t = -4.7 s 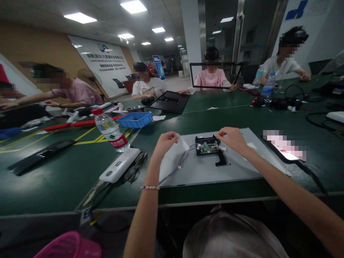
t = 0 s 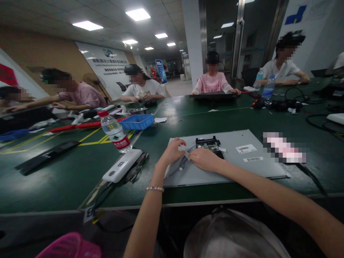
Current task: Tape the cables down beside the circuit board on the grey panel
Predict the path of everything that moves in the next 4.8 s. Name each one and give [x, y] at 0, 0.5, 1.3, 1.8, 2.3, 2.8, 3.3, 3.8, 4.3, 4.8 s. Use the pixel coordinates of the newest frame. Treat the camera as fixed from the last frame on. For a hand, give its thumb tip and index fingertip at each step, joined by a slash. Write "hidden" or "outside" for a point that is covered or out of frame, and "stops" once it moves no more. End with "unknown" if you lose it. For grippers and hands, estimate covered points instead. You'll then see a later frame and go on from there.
right hand: [193, 160]/[192, 161] [192, 163]/[189, 163] [193, 161]/[191, 162] [192, 160]/[190, 162] [191, 160]/[190, 162] [190, 165]/[190, 164] [190, 165]/[189, 164] [190, 165]/[189, 164] [192, 168]/[191, 167] [194, 167]/[192, 168]

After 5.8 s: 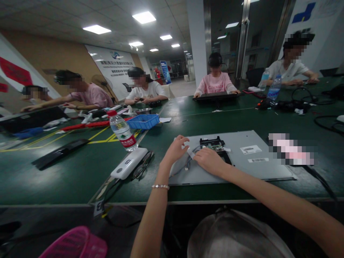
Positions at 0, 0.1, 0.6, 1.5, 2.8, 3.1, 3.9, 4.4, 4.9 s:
long white tape strip: [190, 152] [190, 152] [192, 155] [192, 155] [194, 158] [193, 156] hidden hidden [185, 148]
short white tape piece: [227, 149] [227, 149] [227, 149] [227, 149] [227, 149] [227, 149] [227, 148] [236, 146] [240, 148]
left hand: [188, 146]/[191, 142] [188, 147]/[191, 142] [190, 151]/[192, 151] [190, 152]/[193, 151] [194, 154]/[193, 152] [195, 149]/[193, 151] [185, 155]/[187, 156] [202, 144]/[200, 144] [207, 138]/[207, 140]
right hand: [197, 159]/[197, 161] [197, 160]/[196, 161] [197, 162]/[196, 163] [196, 163]/[196, 164] [200, 160]/[201, 163] [227, 139]/[224, 140] [230, 149]/[227, 147] [238, 143]/[237, 143] [240, 141]/[239, 142]

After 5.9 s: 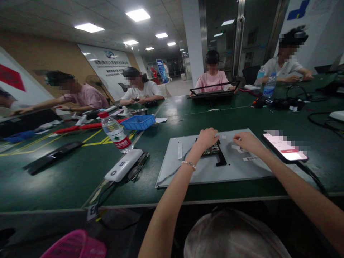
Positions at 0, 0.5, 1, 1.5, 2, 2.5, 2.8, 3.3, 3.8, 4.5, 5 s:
short white tape piece: [236, 148] [236, 148] [236, 148] [236, 148] [236, 148] [236, 148] [236, 148] [236, 148] [233, 146] [222, 147] [222, 147]
tiny pale tape piece: [223, 137] [224, 138] [223, 139] [209, 138] [209, 139] [209, 139] [208, 139] [208, 139] [208, 139] hidden hidden
left hand: [219, 137]/[217, 134] [203, 158]/[201, 134] [203, 158]/[201, 134] [203, 158]/[201, 135] [204, 158]/[200, 136] [204, 159]/[201, 136] [203, 158]/[201, 136] [203, 158]/[201, 136] [203, 158]/[201, 136] [207, 143]/[213, 137] [216, 149]/[223, 145]
right hand: [234, 140]/[234, 141] [226, 141]/[223, 137] [225, 138]/[223, 140] [210, 138]/[209, 139] [211, 139]/[209, 141] [211, 139]/[209, 139] [222, 136]/[219, 135] [236, 147]/[234, 145] [235, 146]/[233, 145] [223, 146]/[222, 146] [222, 148]/[222, 147]

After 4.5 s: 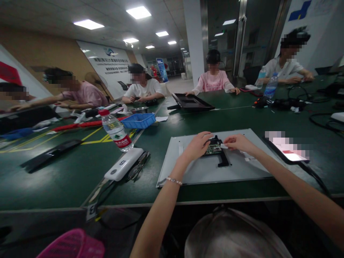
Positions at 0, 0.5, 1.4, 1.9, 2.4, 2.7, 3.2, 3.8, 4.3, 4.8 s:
left hand: [209, 142]/[215, 136] [218, 149]/[225, 145] [221, 151]/[223, 147] [220, 152]/[223, 148] [221, 153]/[226, 147] [222, 154]/[225, 149] [220, 152]/[225, 146] [189, 137]/[191, 132] [181, 146]/[184, 143] [181, 144]/[183, 145]
right hand: [225, 146]/[224, 145] [224, 147]/[224, 146] [228, 144]/[227, 143] [227, 143]/[227, 143] [225, 147]/[224, 147] [225, 148]/[223, 148] [227, 146]/[225, 148] [229, 143]/[226, 144] [230, 144]/[226, 144] [231, 140]/[227, 141]

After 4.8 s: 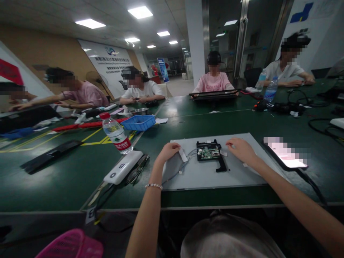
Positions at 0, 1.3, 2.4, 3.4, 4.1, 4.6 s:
long white tape strip: [182, 154] [186, 159] stops
left hand: [180, 148]/[182, 149] [184, 154]/[184, 153] [183, 155]/[187, 155] [190, 157]/[191, 156] [189, 157]/[191, 156] [185, 158]/[189, 155]
right hand: [229, 146]/[226, 146] [195, 165]/[193, 165] [193, 165]/[191, 165] [192, 169]/[192, 169] [193, 166]/[192, 166] [193, 167]/[190, 166]

